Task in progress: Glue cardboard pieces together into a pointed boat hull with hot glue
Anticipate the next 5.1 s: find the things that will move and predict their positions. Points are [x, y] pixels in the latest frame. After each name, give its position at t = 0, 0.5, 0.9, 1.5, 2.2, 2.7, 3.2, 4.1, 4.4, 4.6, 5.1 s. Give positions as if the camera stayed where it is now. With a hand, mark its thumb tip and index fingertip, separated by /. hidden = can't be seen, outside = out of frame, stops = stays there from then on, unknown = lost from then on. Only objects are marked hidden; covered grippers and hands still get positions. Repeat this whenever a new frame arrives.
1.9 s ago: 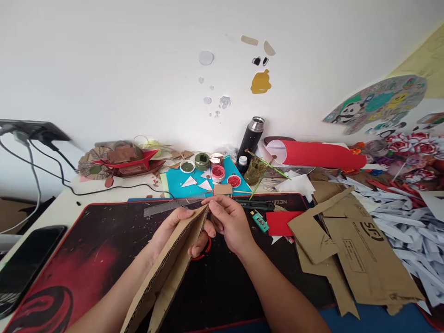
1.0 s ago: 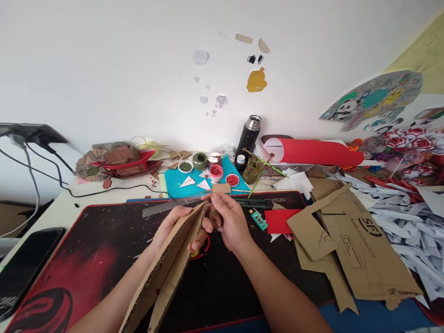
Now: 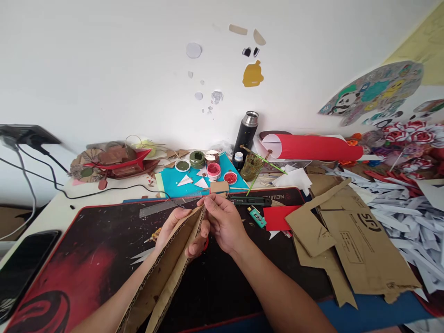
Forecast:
brown cardboard boat hull: [165, 267] [170, 265] [174, 263] [170, 271] [174, 265] [178, 255] [181, 249] [182, 250] [183, 250] [183, 250] [180, 255]
left hand: [191, 210]/[196, 234] [192, 209]/[210, 222] [197, 215]/[189, 182] [198, 218]/[200, 192] [199, 211]/[200, 189] [202, 225]/[208, 202] [188, 213]/[183, 196] [132, 183]/[136, 183] [142, 207]/[138, 200] [135, 214]/[127, 216] [124, 210]/[126, 201]
right hand: [205, 197]/[199, 206] [211, 190]/[201, 202] [203, 198]/[195, 202] [198, 204]/[197, 211] [202, 199]/[200, 206] [204, 202]/[201, 207] [206, 199]/[202, 205] [207, 196]/[204, 202] [207, 196]/[205, 201] [206, 197]/[204, 202] [205, 199]/[203, 203]

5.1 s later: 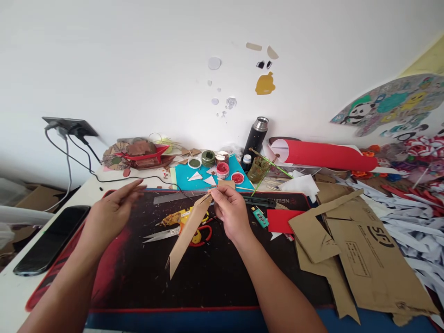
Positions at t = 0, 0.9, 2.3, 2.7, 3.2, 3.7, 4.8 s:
brown cardboard boat hull: [187, 234] [187, 233] [194, 218] [190, 215] [187, 218] [191, 215] [182, 227]
left hand: [143, 192]/[145, 186] [202, 223]/[205, 198] [182, 188]/[197, 187] [172, 175]/[196, 178] [178, 176]/[192, 181] [187, 186]/[194, 186] [194, 200]/[195, 199]
right hand: [212, 189]/[210, 194] [222, 182]/[212, 189] [198, 197]/[195, 199] [194, 201]/[193, 207] [192, 202]/[191, 207] [201, 197]/[199, 199] [201, 201]/[200, 205]

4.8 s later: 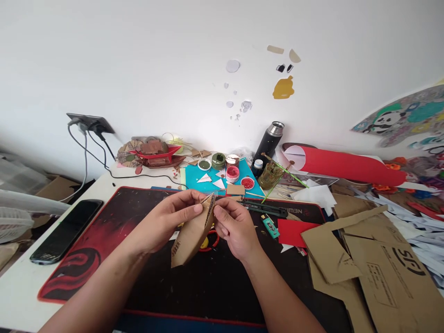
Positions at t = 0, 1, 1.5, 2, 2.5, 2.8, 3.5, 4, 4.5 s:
right hand: [214, 207]/[211, 211] [214, 207]/[216, 216] [214, 206]/[218, 216] stops

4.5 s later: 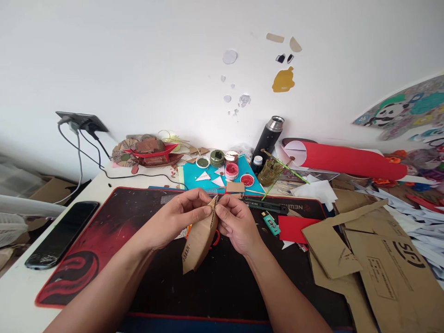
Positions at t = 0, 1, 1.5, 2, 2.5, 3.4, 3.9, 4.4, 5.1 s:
brown cardboard boat hull: [199, 237] [199, 237] [200, 238] [203, 237] [203, 234] [199, 239] [209, 246] [193, 252] [193, 253]
left hand: [215, 207]/[210, 209] [212, 207]/[209, 207] [213, 210]/[209, 210] [215, 210]/[214, 211] [213, 205]/[215, 200] [215, 204]/[221, 198] [222, 230]/[220, 190] [202, 207]/[210, 195] [210, 202]/[211, 193]
right hand: [216, 205]/[220, 215] [214, 206]/[217, 215] [218, 204]/[219, 216] [219, 203]/[222, 214] [220, 199]/[221, 212] [218, 202]/[222, 212] [220, 199]/[222, 212] [224, 195]/[219, 202] [217, 196]/[215, 201]

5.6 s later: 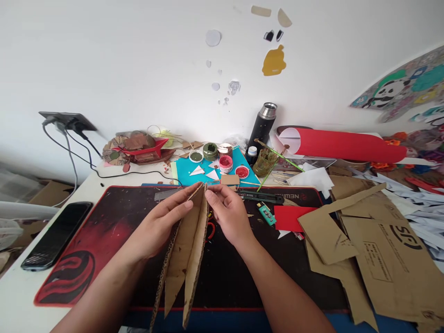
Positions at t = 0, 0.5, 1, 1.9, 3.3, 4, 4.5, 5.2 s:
brown cardboard boat hull: [185, 248] [181, 247] [189, 242] [194, 216] [186, 209] [188, 213] [186, 212] [184, 211]
left hand: [196, 197]/[200, 184] [195, 194]/[200, 188] [194, 193]/[205, 192] [186, 172]/[200, 172] [173, 171]/[183, 172] [178, 173]/[187, 174] [175, 170]/[183, 174] [173, 170]/[176, 171]
right hand: [205, 189]/[204, 194] [205, 189]/[204, 198] [203, 190]/[203, 197] [208, 185]/[204, 191] [197, 192]/[197, 200] [192, 197]/[195, 203] [191, 198]/[193, 203] [188, 201]/[191, 205]

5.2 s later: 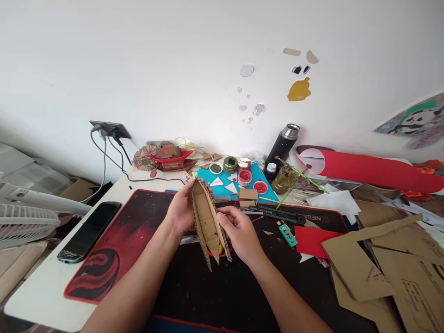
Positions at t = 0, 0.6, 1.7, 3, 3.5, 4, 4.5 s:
brown cardboard boat hull: [207, 221] [206, 222] [205, 225] [206, 230] [208, 235] [204, 240] [213, 228]
left hand: [199, 180]/[202, 181] [198, 179]/[200, 178] [196, 177]/[195, 182] [203, 182]/[200, 188] [211, 188]/[209, 197] [211, 184]/[218, 187] [201, 183]/[219, 179]
right hand: [215, 212]/[214, 215] [214, 212]/[214, 216] [215, 213]/[213, 217] [211, 217]/[210, 220] [210, 218]/[211, 220] [212, 217]/[214, 223] [222, 207]/[221, 215]

